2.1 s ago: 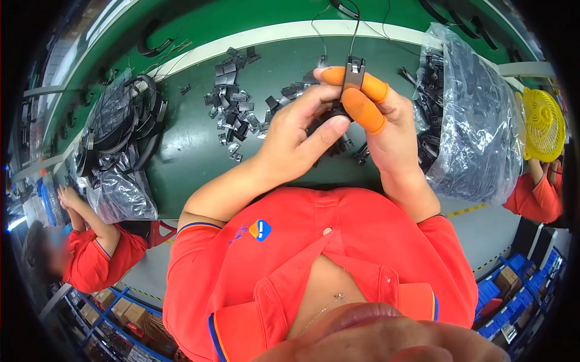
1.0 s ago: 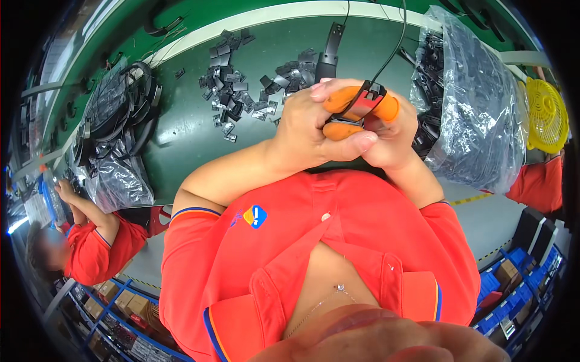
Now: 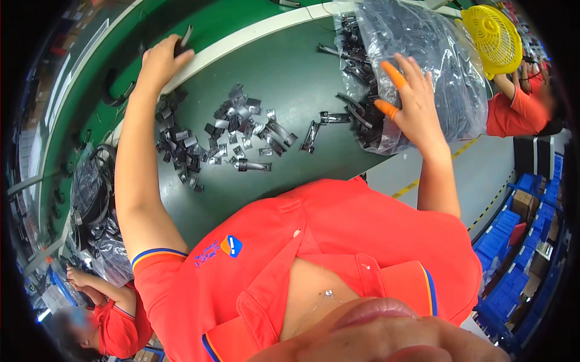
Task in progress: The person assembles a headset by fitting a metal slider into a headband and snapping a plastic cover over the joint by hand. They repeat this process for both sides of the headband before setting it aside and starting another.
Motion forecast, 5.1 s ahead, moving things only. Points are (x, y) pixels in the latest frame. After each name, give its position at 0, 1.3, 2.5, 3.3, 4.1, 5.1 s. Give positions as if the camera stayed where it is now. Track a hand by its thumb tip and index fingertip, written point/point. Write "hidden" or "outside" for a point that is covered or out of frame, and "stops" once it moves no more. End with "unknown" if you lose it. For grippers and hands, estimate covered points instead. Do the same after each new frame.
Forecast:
black headband with metal sliders: (180, 45) (111, 103) stops
black headband with metal sliders: hidden hidden (86, 220) (122, 202) (228, 125) (245, 149)
black plastic joint cover: hidden hidden (296, 86) (294, 73) (256, 80) (266, 94)
left hand: (186, 50)/(179, 40) (271, 124)/(275, 102) (79, 222)/(86, 229) (50, 163)/(66, 145) (204, 101)/(228, 81) (220, 103)/(244, 99)
right hand: (385, 98)/(380, 72) (312, 50)/(308, 30) (294, 94)/(290, 77) (325, 66)/(308, 52) (275, 63)/(259, 65) (285, 59)/(250, 68)

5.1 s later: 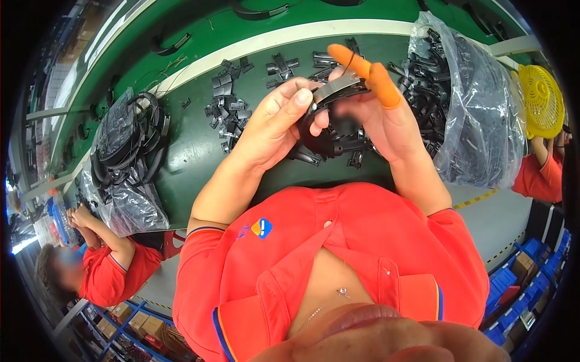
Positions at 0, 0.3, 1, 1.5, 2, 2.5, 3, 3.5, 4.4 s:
black headband with metal sliders: (313, 140) (313, 146) (315, 114) (316, 122) (321, 131) (322, 143) (326, 145) (178, 140) (227, 91)
black plastic joint cover: (346, 94) (342, 93) (335, 100) (340, 115) hidden hidden hidden hidden hidden
left hand: (304, 88)/(323, 92) (299, 84)/(316, 95) (302, 91)/(316, 92) (319, 114)/(326, 123) (341, 128)/(334, 117) (337, 162)/(356, 132) (329, 142)/(342, 127) (99, 131)/(100, 102) (219, 88)/(223, 54)
right hand: (375, 68)/(335, 63) (370, 83)/(357, 71) (379, 85)/(348, 77) (380, 92)/(337, 93) (350, 98)/(343, 95) (365, 99)/(352, 96) (359, 103)/(349, 97) (299, 41)/(292, 36) (315, 66)/(307, 54)

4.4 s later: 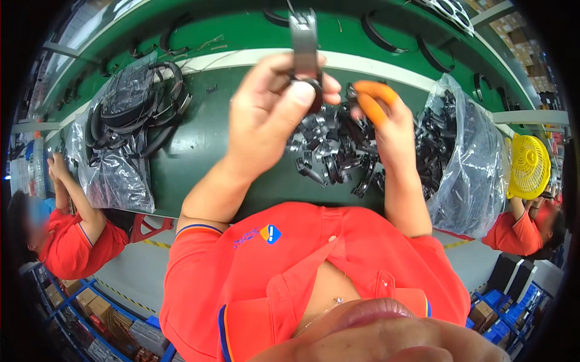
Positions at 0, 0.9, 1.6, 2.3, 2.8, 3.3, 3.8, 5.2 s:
black headband with metal sliders: (307, 95) (360, 131) (360, 142) (362, 150) (364, 141) (366, 162) (368, 170) (375, 152)
black plastic joint cover: (353, 98) (377, 113) (380, 122) hidden hidden hidden hidden hidden
left hand: (304, 90)/(314, 60) (363, 147)/(364, 121) (363, 150)/(368, 134) (362, 161)/(363, 138) (362, 136)/(368, 132) (378, 189)/(374, 152) (386, 198)/(385, 167) (380, 168)/(377, 145)
right hand: (361, 99)/(356, 86) (378, 123)/(360, 103) (368, 137)/(365, 116) (386, 138)/(377, 119) (361, 143)/(361, 108) (355, 170)/(361, 148) (357, 173)/(366, 150) (386, 153)/(370, 129)

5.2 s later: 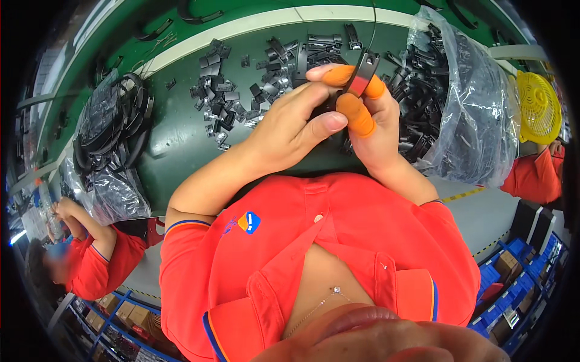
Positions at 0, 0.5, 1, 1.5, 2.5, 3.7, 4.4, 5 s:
black headband with metal sliders: (337, 101) (324, 94) (329, 87) (336, 107) outside outside stops
black headband with metal sliders: hidden hidden hidden hidden outside (292, 109) (308, 114) (310, 121)
black plastic joint cover: hidden hidden hidden hidden hidden (380, 26) (341, 63) (345, 72)
left hand: (345, 120)/(342, 93) (316, 81)/(341, 92) (310, 82)/(340, 87) (331, 127)/(335, 98) outside (261, 77)/(297, 62) (292, 59)/(317, 48) (300, 67)/(324, 69)
right hand: (344, 100)/(322, 75) (362, 73)/(319, 48) (330, 102)/(319, 61) (318, 124)/(314, 90) outside (377, 30)/(379, 17) (349, 63)/(345, 46) (382, 45)/(342, 40)

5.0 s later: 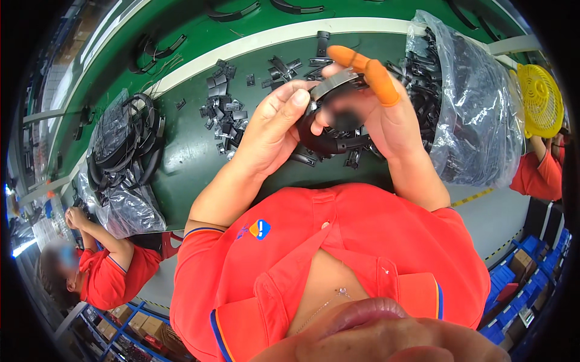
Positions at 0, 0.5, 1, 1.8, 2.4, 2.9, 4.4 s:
black headband with metal sliders: (314, 140) (320, 139) (310, 119) (320, 132) (276, 133) (145, 137) (326, 106)
black plastic joint cover: (344, 91) (349, 95) (331, 101) hidden hidden hidden hidden
left hand: (300, 90)/(324, 90) (308, 95)/(324, 96) (301, 90)/(321, 97) (329, 140)/(333, 111) (255, 140)/(288, 124) (82, 145)/(87, 98) (332, 122)/(336, 94)
right hand: (378, 61)/(339, 58) (377, 81)/(368, 73) (377, 82)/(347, 80) (351, 97)/(343, 96) (341, 49)/(308, 66) (258, 78)/(251, 72) (331, 98)/(315, 76)

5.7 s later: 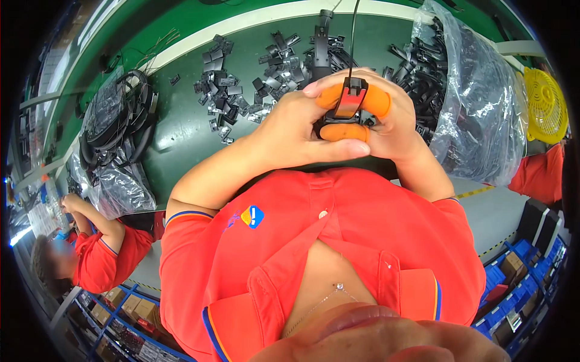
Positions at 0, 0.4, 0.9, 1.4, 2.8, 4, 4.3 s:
black headband with metal sliders: (333, 116) (337, 86) (181, 1) hidden hidden hidden hidden
black headband with metal sliders: hidden hidden outside outside (291, 91) (299, 112) (303, 92)
black plastic joint cover: hidden hidden hidden hidden (331, 61) (337, 73) (332, 68)
left hand: (362, 153)/(360, 113) (361, 113)/(354, 89) (192, 10)/outside (193, 10)/outside (267, 48)/(302, 47) (295, 69)/(313, 74) (294, 68)/(313, 69)
right hand: (328, 123)/(326, 92) (321, 96)/(319, 73) outside outside (352, 54)/(350, 48) (372, 48)/(354, 45) (378, 44)/(345, 45)

